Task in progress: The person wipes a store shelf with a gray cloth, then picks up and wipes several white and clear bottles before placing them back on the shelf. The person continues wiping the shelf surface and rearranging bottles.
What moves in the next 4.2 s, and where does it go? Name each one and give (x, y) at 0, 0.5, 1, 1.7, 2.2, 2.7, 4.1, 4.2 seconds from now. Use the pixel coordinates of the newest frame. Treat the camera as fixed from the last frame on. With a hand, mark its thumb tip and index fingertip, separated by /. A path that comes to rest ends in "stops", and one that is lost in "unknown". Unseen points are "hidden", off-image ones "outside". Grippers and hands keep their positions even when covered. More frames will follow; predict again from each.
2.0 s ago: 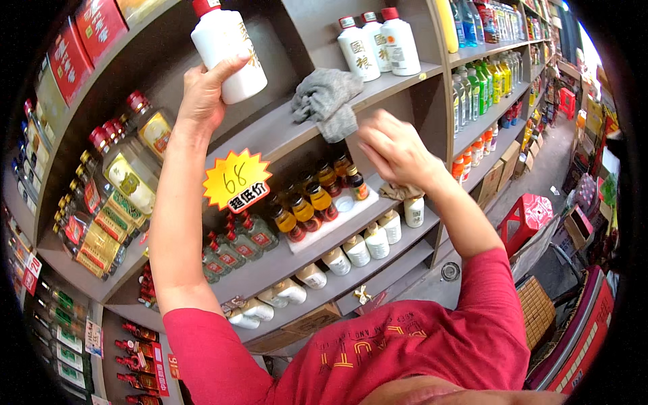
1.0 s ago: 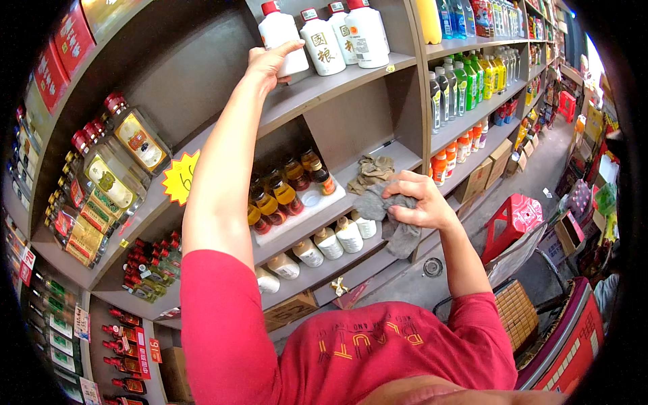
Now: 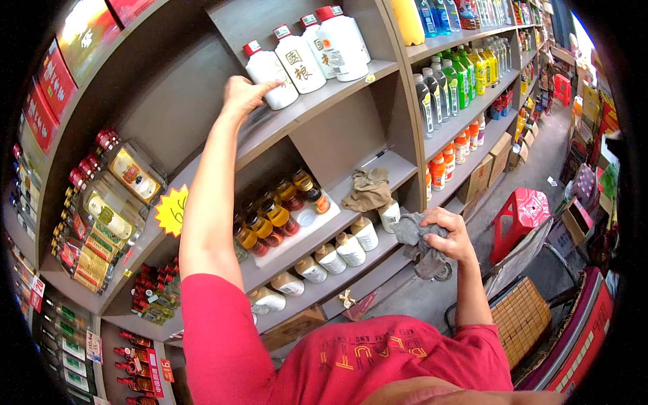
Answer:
white bottle with red cap: (342, 46) (346, 44) (285, 48) (246, 95) (248, 94) stops
gray cloth: (420, 244) (429, 254) (419, 259) (403, 257) (403, 254) (392, 257) (263, 322) (260, 321)
left hand: (274, 78)/(257, 87) (338, 2)/(320, 9) (268, 9)/(263, 12) (240, 56)/(226, 59) (248, 55)/(232, 62) (273, 286)/(268, 266) (255, 327)/(258, 323) (251, 325)/(254, 321)
right hand: (429, 240)/(428, 224) (433, 250)/(433, 237) (425, 253)/(423, 240) (411, 251)/(407, 237) (408, 249)/(405, 235) (396, 250)/(390, 238) (269, 313)/(267, 309) (266, 312)/(264, 309)

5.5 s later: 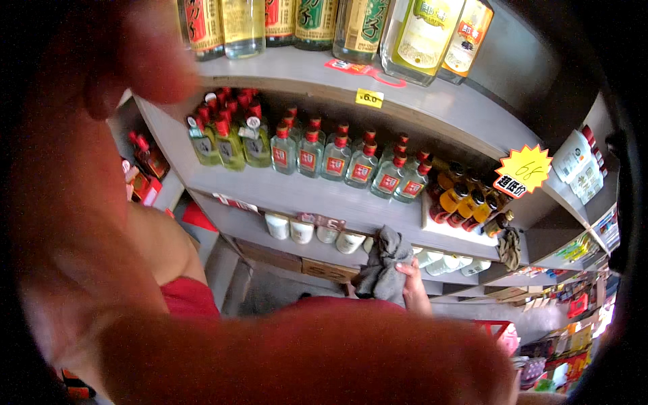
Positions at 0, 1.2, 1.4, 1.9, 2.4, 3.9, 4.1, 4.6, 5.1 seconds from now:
gray cloth: (384, 265) (401, 260) (409, 285) (433, 284) (452, 299) (525, 111) (532, 119) (528, 114) (534, 120)
clear square bottle with red cap and orange label: (467, 40) (467, 40) (467, 40) (436, 29) (419, 22) (487, 60) (492, 63) (496, 67) (501, 72)
left hand: (292, 290)/(309, 145) (351, 233)/(418, 126) (516, 88)/outside outside outside (537, 13)/(529, 5) (541, 20)/(529, 9) (540, 11)/(533, 13) (547, 13)/(537, 14)
right hand: (392, 271)/(396, 253) (405, 291)/(404, 280) (418, 286)/(416, 275) (442, 283)/(440, 271) (460, 298)/(458, 288) (534, 83)/(533, 71) (544, 88)/(544, 82) (538, 62)/(533, 82) (539, 29)/(530, 35)

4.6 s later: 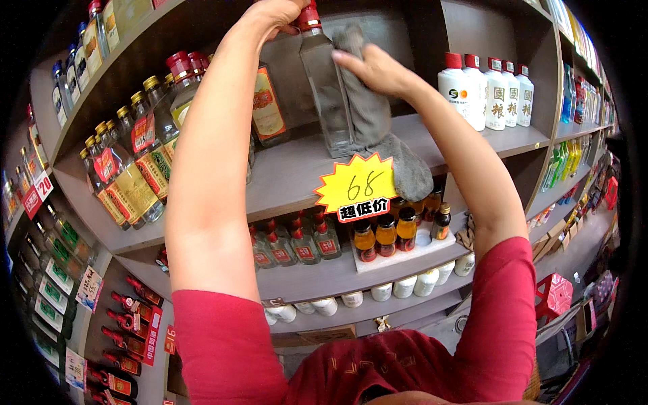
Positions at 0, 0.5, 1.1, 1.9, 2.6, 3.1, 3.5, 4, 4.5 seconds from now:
gray cloth: (372, 111) (386, 108) (388, 101) (387, 145) (418, 162) (411, 96) (396, 81) (406, 129) (413, 158)
clear square bottle with red cap and orange label: (328, 91) (335, 91) (333, 95) (303, 92) (348, 86) (362, 84) stops
left hand: (311, 1)/(307, 12) outside/(313, 7) (319, 0)/(318, 10) (272, 24)/(261, 35) (328, 0)/(325, 0) (364, 58)/(348, 47) (363, 64)/(357, 43) (359, 63)/(348, 49) (360, 114)/(348, 102)
right hand: (333, 58)/(363, 72) (314, 25)/(329, 32) (321, 27)/(349, 29) (344, 130)/(361, 116) (392, 136)/(399, 123) outside outside (370, 63)/(387, 61) (419, 159)/(407, 116)

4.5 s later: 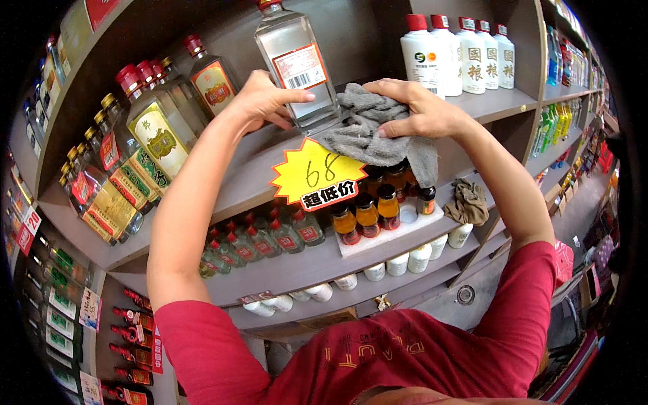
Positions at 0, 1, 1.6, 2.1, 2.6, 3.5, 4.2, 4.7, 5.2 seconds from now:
gray cloth: (375, 134) (370, 138) (368, 128) (299, 98) (334, 99) (321, 95) (319, 98) (345, 110) (340, 120)
clear square bottle with red cap and orange label: (297, 68) (336, 54) stops
clear square bottle with red cap and orange label: (214, 84) (216, 98) (237, 86) (235, 99) (249, 88) (256, 90) (254, 93) (255, 88) (249, 89)
left hand: (312, 95)/(301, 84) (198, 38)/(184, 39) (245, 38)/(235, 26) (237, 38)/(235, 22) (227, 16)/(223, 15) outside/(225, 4) outside/(226, 2) outside/(228, 10) outside/(222, 19)
right hand: (381, 134)/(364, 89) (377, 127)/(360, 94) (363, 93)/(354, 79) (213, 13)/(205, 14) (271, 4)/(279, 16) (215, 30)/(222, 33) (213, 4)/(228, 26) (263, 42)/(252, 19) (280, 75)/(291, 70)

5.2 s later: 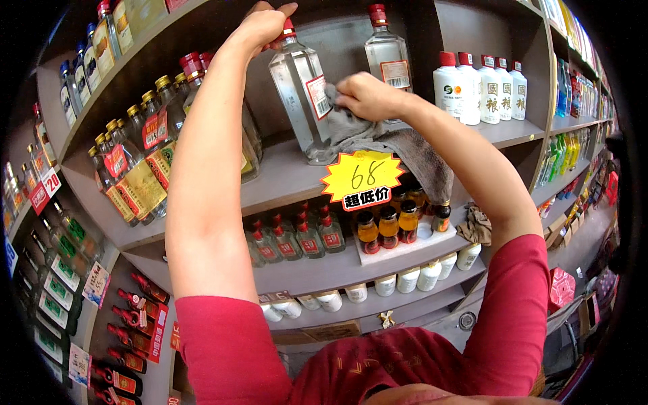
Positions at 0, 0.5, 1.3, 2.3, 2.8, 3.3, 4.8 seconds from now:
gray cloth: (380, 137) (364, 116) (370, 110) (340, 125) (343, 118) (326, 133) (424, 158)
clear square bottle with red cap and orange label: (304, 98) (307, 102) (306, 101) (298, 105) (304, 117) (298, 99) (363, 83)
left hand: (296, 7)/(286, 31) (287, 8)/(287, 17) (297, 12)/(277, 25) (287, 17)/(274, 21) (287, 13)/(281, 23) (287, 17)/(286, 28) (371, 98)/(364, 87)
right hand: (334, 90)/(342, 87) (302, 34)/(299, 54) (332, 47)/(338, 50) (300, 87)/(307, 52) (293, 77)/(274, 39) (345, 136)/(320, 143) (472, 153)/(465, 121)

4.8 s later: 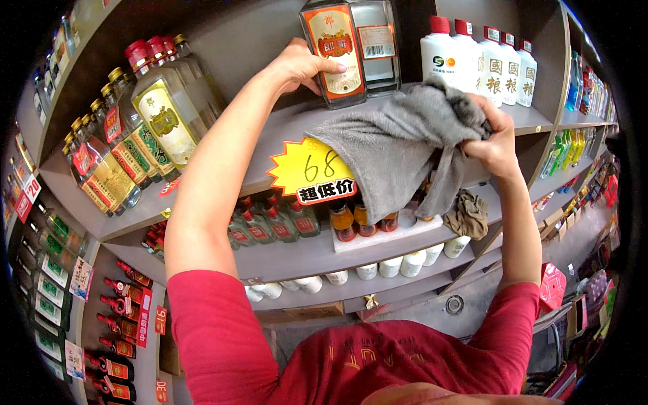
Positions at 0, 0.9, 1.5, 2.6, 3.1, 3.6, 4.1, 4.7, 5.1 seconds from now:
gray cloth: (405, 142) (429, 254) (321, 292) (273, 282) (272, 280) (269, 281) (271, 281) (268, 283) (265, 291)
brown rag: (467, 214) (467, 214) (465, 212) (301, 112) (286, 102) (276, 113) (220, 177) (204, 191) (205, 141)
left hand: (345, 70)/(340, 57) (413, 307)/(409, 246) (315, 286)/(311, 269) (261, 273)/(253, 259) (262, 274)/(251, 257) (259, 274)/(250, 258) (264, 273)/(256, 257) (257, 273)/(253, 258) (257, 283)/(250, 260)
right hand: (466, 141)/(459, 101) (441, 257)/(445, 222) (464, 233)/(469, 203) (292, 126)/(290, 113) (266, 109)/(268, 105) (252, 122)/(257, 119) (222, 191)/(227, 179) (228, 230)/(201, 212) (210, 145)/(172, 117)

